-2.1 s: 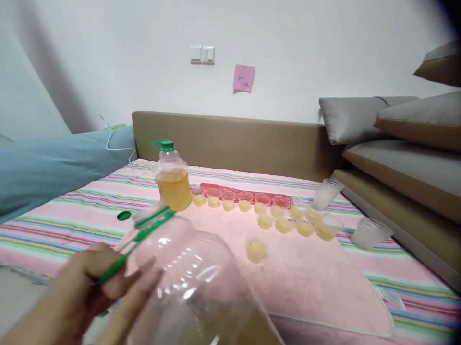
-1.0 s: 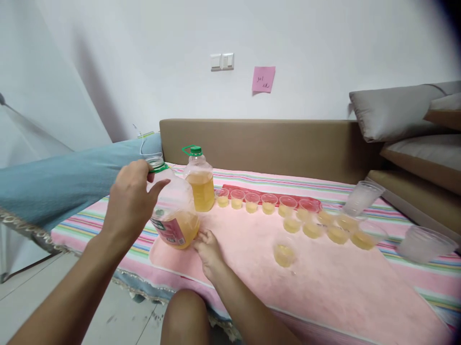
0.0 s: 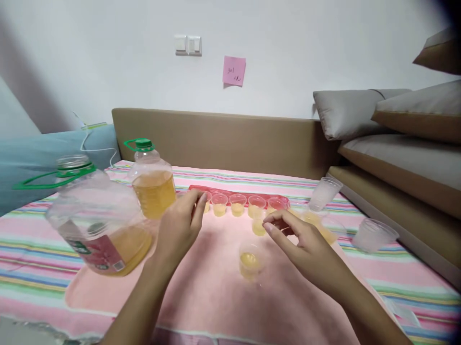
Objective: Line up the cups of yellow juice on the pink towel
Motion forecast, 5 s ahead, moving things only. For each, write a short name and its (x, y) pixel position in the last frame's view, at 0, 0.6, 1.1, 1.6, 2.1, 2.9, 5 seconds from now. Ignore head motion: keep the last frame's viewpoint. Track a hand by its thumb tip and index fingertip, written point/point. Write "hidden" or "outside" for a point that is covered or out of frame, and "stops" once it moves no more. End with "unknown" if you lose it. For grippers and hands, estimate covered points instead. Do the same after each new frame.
clear plastic cup of yellow juice: (251, 262) (254, 263) (253, 263) (252, 247) (240, 226) (242, 223) (242, 220)
left hand: (202, 201)/(202, 209) (210, 230)/(212, 222) (215, 233)/(216, 225) (212, 230)/(214, 234) (207, 228)/(208, 241) (211, 228)/(208, 243) unknown
right hand: (268, 225)/(266, 231) (250, 276)/(259, 248) (251, 259)/(256, 255) (253, 241)/(258, 234) (237, 222)/(247, 214) (238, 220)/(250, 214) (360, 231)/(401, 233)

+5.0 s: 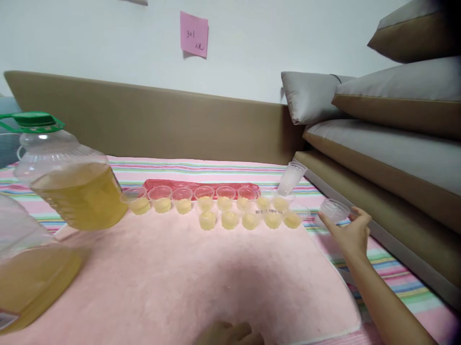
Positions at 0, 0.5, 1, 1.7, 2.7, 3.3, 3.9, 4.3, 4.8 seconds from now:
short stack of clear plastic cups: (331, 214) (330, 213) (351, 214) (229, 269) (219, 278) (218, 277) (226, 269) (278, 227) (343, 211)
empty clear plastic cup: hidden hidden hidden hidden (219, 270) (212, 270) (153, 248) (196, 271) (209, 275)
right hand: (320, 214)/(351, 211) (318, 210)/(348, 207) (337, 208)/(384, 205) (224, 289)/(247, 242) (221, 294)/(234, 250) (225, 287)/(232, 250) (226, 282)/(238, 247) (277, 238)/(294, 212) (333, 207)/(364, 208)

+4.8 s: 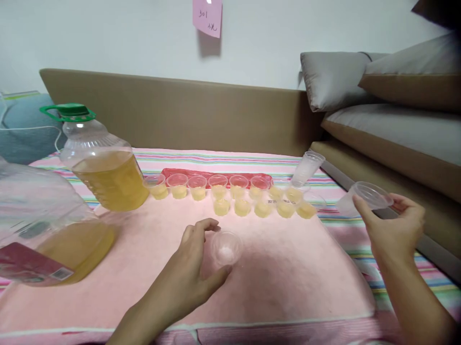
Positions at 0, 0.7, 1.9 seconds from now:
short stack of clear plastic cups: (362, 200) (351, 212) (345, 212)
left hand: (224, 262)/(217, 228) (225, 262)/(216, 226) (202, 224)/(199, 235)
right hand: (351, 196)/(387, 198) (337, 205)/(370, 210) (225, 268)/(239, 237)

